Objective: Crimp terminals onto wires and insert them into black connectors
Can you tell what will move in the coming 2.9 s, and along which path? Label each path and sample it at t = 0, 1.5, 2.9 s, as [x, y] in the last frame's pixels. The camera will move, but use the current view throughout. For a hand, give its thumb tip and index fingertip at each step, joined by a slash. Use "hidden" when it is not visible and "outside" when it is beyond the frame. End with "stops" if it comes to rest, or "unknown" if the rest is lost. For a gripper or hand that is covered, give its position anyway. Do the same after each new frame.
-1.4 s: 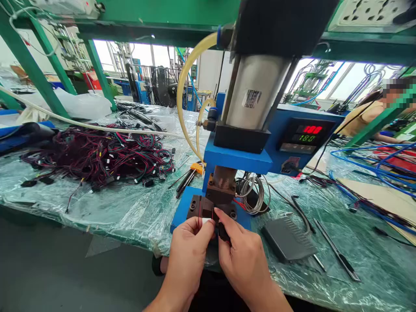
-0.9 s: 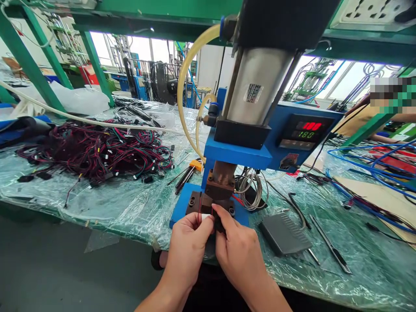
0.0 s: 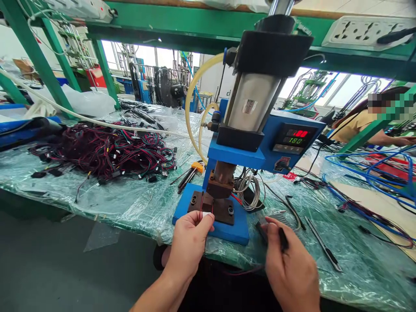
wire harness with black connectors: [234, 272] [223, 275] [211, 268]
left hand: [213, 211]/[210, 228] [214, 211]/[210, 229] [207, 285]/[195, 307]
right hand: [269, 227]/[264, 219] [274, 229]/[273, 228] [208, 280]/[203, 280]

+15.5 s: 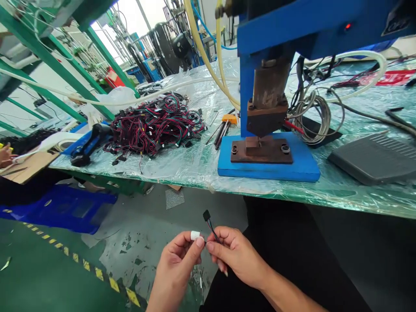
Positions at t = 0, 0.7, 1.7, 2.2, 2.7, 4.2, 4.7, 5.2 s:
left hand: [203, 238]/[203, 245] [199, 240]/[202, 248] [200, 242]/[200, 256] [198, 239]/[199, 261] [197, 239]/[200, 256] [203, 243]/[204, 255] [200, 240]/[202, 250] [205, 243]/[210, 241]
right hand: [204, 243]/[208, 250] [205, 244]/[211, 254] [205, 248]/[213, 259] [205, 244]/[212, 256] [206, 245]/[212, 254] [205, 245]/[209, 255] [207, 240]/[207, 251] [207, 240]/[211, 251]

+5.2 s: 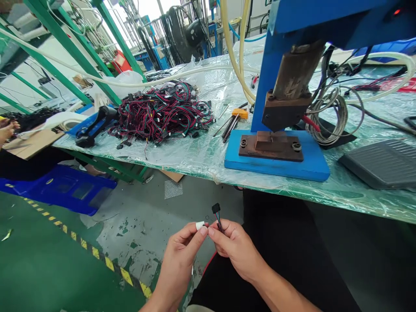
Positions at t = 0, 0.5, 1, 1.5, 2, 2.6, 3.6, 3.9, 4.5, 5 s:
left hand: [207, 230]/[211, 228] [207, 224]/[207, 224] [205, 221]/[203, 216] [203, 223]/[203, 225] [203, 225]/[205, 224] [202, 226]/[203, 229] [202, 225]/[201, 235] [201, 229]/[203, 230] [196, 239]/[200, 243] [197, 241]/[201, 246]
right hand: [208, 228]/[211, 238] [208, 227]/[208, 240] [208, 225]/[213, 240] [206, 232]/[213, 234] [208, 229]/[212, 234] [206, 228]/[210, 237] [205, 230]/[208, 240] [206, 229]/[209, 241] [204, 235]/[210, 247] [205, 239]/[210, 248]

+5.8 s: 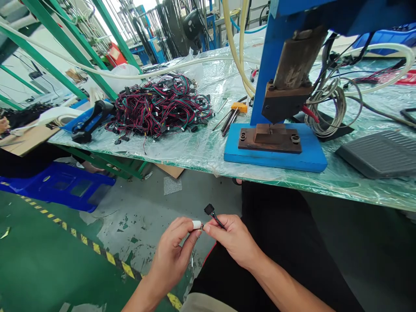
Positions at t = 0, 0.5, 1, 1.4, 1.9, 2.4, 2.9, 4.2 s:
wire harness with black connectors: [214, 220] [214, 218] [215, 216] [215, 218] [219, 216] [215, 216] [217, 214] outside
left hand: [200, 232]/[204, 230] [204, 224]/[202, 219] [207, 220]/[208, 216] [204, 219]/[207, 219] [201, 218]/[207, 216] [198, 213]/[203, 216] [201, 214]/[202, 212] [281, 138]/[274, 157]
right hand: [205, 225]/[207, 237] [203, 223]/[204, 233] [206, 220]/[206, 229] [206, 223]/[212, 237] [210, 220]/[212, 233] [206, 220]/[207, 234] [215, 212]/[207, 218] [353, 168]/[337, 209]

